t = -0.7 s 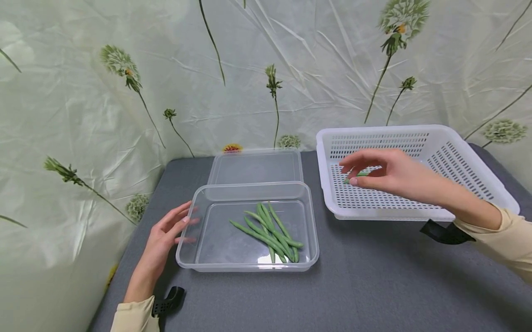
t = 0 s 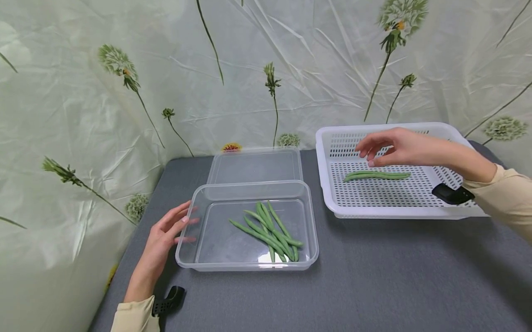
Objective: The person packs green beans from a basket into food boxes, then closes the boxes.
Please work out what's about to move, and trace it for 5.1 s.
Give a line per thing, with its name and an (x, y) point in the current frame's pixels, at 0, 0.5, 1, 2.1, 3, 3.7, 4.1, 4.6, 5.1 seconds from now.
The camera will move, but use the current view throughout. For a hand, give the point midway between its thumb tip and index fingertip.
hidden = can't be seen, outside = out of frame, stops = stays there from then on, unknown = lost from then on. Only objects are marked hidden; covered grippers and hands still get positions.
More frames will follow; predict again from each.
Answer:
green bean: (378, 172) (378, 172) (378, 172) (377, 174) (378, 165) (375, 157) (371, 152) (364, 156) (343, 160)
right hand: (361, 160) (365, 163) (368, 172) (365, 174) (366, 160) (364, 145) (363, 138) (358, 139) (340, 143)

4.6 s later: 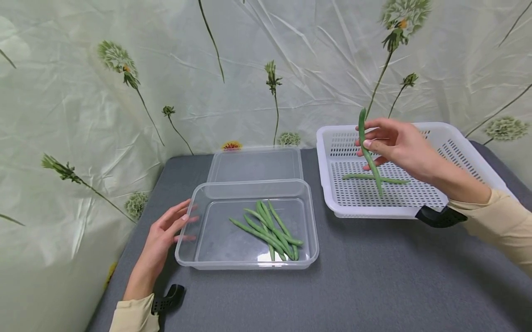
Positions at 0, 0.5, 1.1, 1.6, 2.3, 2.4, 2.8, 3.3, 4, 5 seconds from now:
green bean: (367, 155) (346, 158) (299, 189) (274, 222) (256, 258) stops
right hand: (359, 139) (342, 142) (294, 176) (263, 210) (261, 223) (262, 222) (271, 218) (303, 197) (353, 175) (368, 165)

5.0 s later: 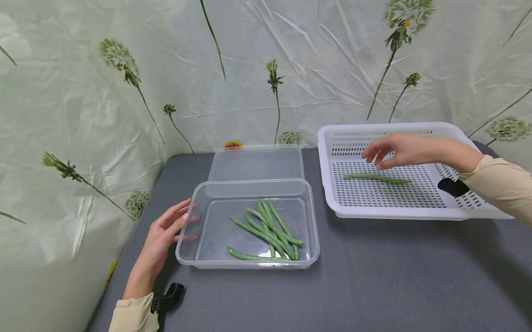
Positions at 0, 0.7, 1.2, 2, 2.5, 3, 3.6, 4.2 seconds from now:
green bean: (377, 177) (377, 177) (378, 177) (392, 160) (393, 157) (383, 156) (346, 159) (286, 207)
right hand: (370, 165) (371, 177) (369, 178) (381, 158) (385, 150) (376, 151) (341, 158) (278, 203)

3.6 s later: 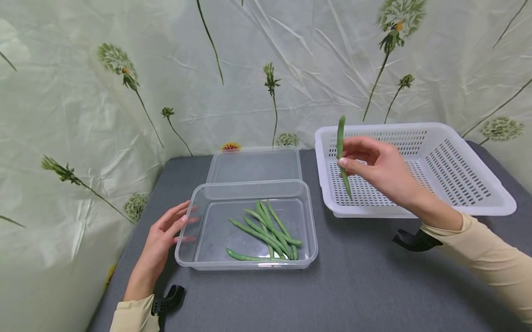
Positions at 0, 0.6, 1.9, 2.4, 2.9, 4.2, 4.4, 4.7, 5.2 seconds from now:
green bean: (341, 160) (282, 207) (247, 259) stops
clear plastic lid: (254, 172) (254, 172) (254, 172) (254, 172) (254, 172) (252, 173) (249, 168) (249, 163) (248, 156)
left hand: (184, 210) (184, 210) (184, 212) (180, 215) (177, 199) (199, 184) (198, 181) (197, 178) (196, 177)
right hand: (337, 158) (276, 204) (263, 222) (267, 199) (283, 171) (298, 169) (296, 169) (294, 167) (294, 163)

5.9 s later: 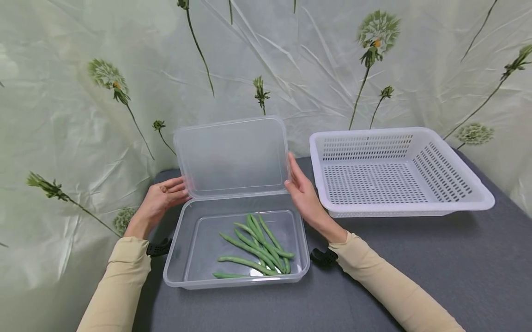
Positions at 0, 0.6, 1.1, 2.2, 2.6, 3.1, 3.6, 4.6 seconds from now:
clear plastic lid: (234, 159) (232, 154) (227, 166) (233, 221) (234, 232) stops
left hand: (184, 184) (173, 178) (163, 190) (166, 209) (170, 219) (174, 221) (175, 218) (180, 209)
right hand: (285, 167) (284, 158) (287, 169) (295, 200) (294, 216) (295, 223) (296, 224) (275, 210)

